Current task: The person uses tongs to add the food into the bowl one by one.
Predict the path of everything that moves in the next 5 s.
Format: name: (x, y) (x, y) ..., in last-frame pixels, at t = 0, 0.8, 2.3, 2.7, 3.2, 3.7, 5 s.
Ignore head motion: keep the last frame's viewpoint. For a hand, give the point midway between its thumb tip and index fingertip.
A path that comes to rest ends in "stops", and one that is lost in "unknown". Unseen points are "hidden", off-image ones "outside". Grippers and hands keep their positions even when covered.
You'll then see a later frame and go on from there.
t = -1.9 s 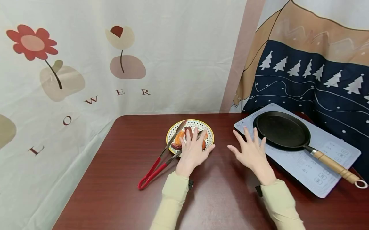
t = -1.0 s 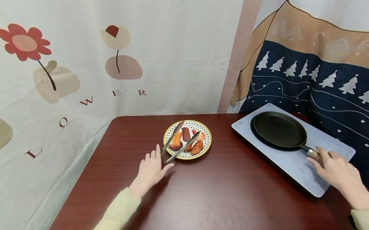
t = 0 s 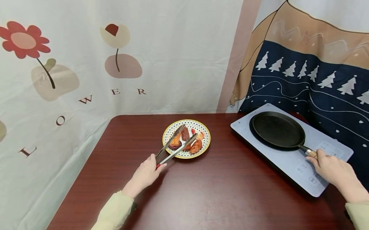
red-handled metal tongs: (166, 153) (158, 152) (158, 145) (160, 144) (170, 138) (190, 132) (243, 129)
orange salmon piece: (176, 139) (176, 139) (176, 130) (176, 128) (188, 124) (208, 118) (264, 120)
left hand: (155, 165) (146, 163) (147, 156) (148, 154) (158, 150) (179, 142) (232, 137)

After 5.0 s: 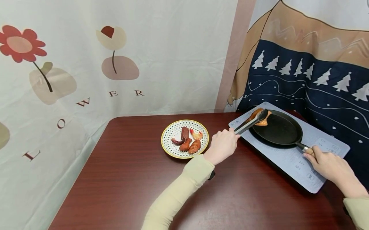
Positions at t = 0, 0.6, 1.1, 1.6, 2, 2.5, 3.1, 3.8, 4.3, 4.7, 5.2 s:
red-handled metal tongs: (241, 128) (244, 127) (245, 128) (245, 128) (244, 125) (230, 131) (186, 142) (169, 146) (170, 146) (170, 146) (171, 143)
left hand: (230, 136) (235, 136) (237, 135) (238, 136) (234, 131) (218, 139) (176, 148) (159, 155) stops

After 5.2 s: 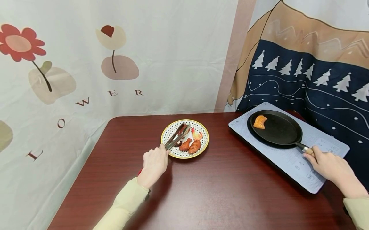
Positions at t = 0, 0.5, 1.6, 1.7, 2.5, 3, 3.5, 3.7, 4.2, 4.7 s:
red-handled metal tongs: (171, 143) (172, 140) (202, 129) (205, 127) (230, 124) (245, 124) (258, 126) (260, 126) stops
dark red rectangular meat piece: (183, 130) (186, 126) (217, 115) (222, 113) (247, 111) (263, 111) (274, 117) (276, 117) (274, 116) (271, 118)
left hand: (160, 153) (161, 150) (192, 137) (195, 137) (219, 132) (233, 131) (246, 134) (249, 134) (251, 131) (251, 131)

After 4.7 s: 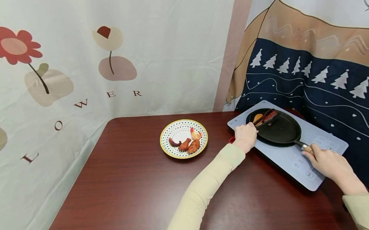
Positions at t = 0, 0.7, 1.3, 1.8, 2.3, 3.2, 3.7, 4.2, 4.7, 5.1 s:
red-handled metal tongs: (259, 123) (254, 122) (235, 125) (220, 132) (202, 140) (168, 159) (163, 162) (163, 161) (164, 160) (164, 158)
left hand: (250, 130) (245, 131) (225, 132) (210, 140) (191, 147) (157, 168) (151, 173) (151, 170) stops

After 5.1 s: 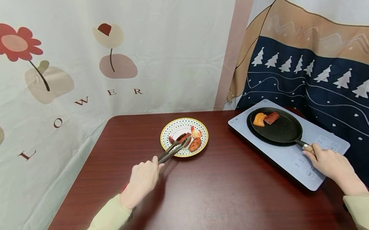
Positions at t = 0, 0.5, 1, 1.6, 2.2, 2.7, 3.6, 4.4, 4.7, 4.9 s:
red-handled metal tongs: (164, 157) (167, 152) (182, 148) (213, 141) (233, 136) (244, 135) (245, 135) (243, 133) (241, 133) (238, 133)
reddish chicken drumstick: (184, 139) (188, 132) (204, 128) (235, 124) (257, 121) (266, 123) (266, 124) (267, 128) stops
left hand: (152, 166) (156, 162) (171, 156) (201, 148) (222, 144) (232, 143) (234, 143) (232, 140) (231, 140) (228, 141)

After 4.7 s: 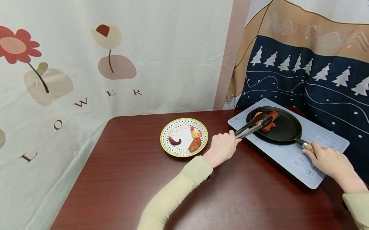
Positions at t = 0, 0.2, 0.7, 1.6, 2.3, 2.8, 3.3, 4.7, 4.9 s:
red-handled metal tongs: (241, 132) (238, 133) (221, 137) (183, 152) (172, 159) (169, 160) (172, 160) (174, 153) (177, 151)
grilled chicken wing: (195, 145) (195, 145) (195, 145) (195, 145) (195, 145) (195, 145) (193, 142) (197, 132) (200, 129)
left hand: (231, 140) (227, 140) (210, 145) (171, 159) (160, 168) (158, 169) (160, 168) (162, 163) (165, 160)

